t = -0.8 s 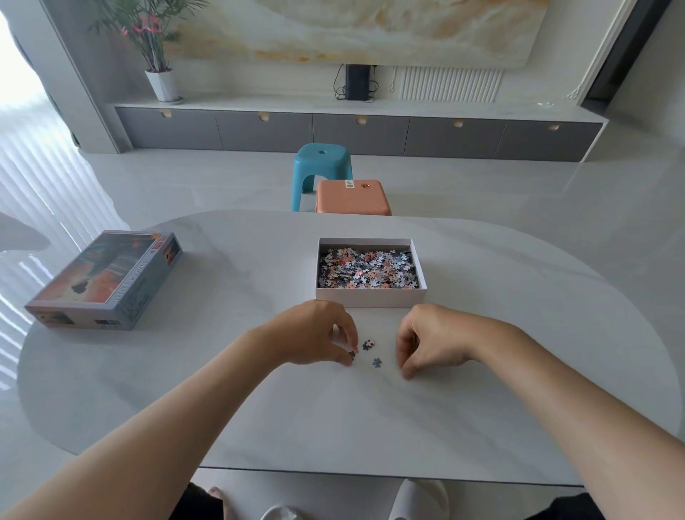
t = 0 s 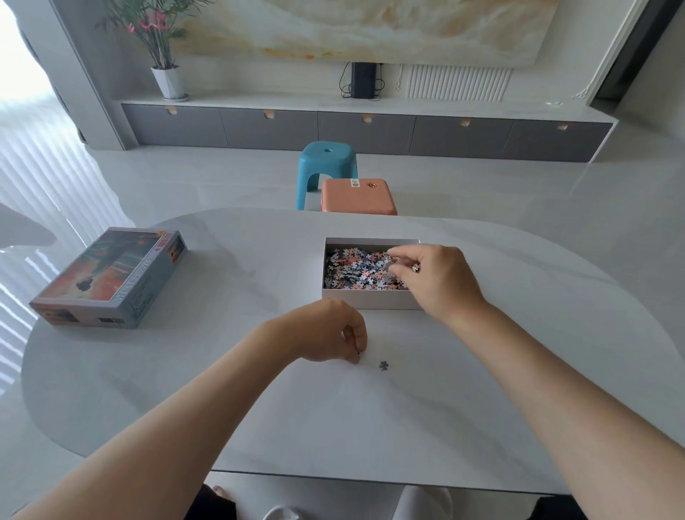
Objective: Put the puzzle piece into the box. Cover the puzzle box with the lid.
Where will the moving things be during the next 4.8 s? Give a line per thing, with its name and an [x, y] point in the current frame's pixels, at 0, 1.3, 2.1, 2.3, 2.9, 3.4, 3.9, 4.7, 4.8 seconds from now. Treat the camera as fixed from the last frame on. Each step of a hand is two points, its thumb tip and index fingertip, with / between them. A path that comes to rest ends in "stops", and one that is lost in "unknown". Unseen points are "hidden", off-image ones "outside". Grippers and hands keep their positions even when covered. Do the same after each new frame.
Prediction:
printed puzzle box lid: [110, 276] [110, 276] [110, 276] [110, 276] [167, 264] [216, 242] [359, 238] [369, 257] [370, 259]
left hand: [359, 358]/[363, 348] [346, 276]/[327, 249] [337, 291]/[337, 245] [256, 261]/[242, 223] [154, 308]/[186, 267] [212, 279]/[195, 240] [335, 269]/[340, 236] [341, 275]/[343, 240] [343, 278]/[345, 245]
right hand: [392, 266]/[388, 255] [378, 286]/[392, 257] [341, 296]/[346, 260] [277, 287]/[280, 250] [210, 283]/[219, 235] [245, 260]/[250, 222] [395, 259]/[393, 225] [403, 282]/[409, 260] [403, 285]/[409, 263]

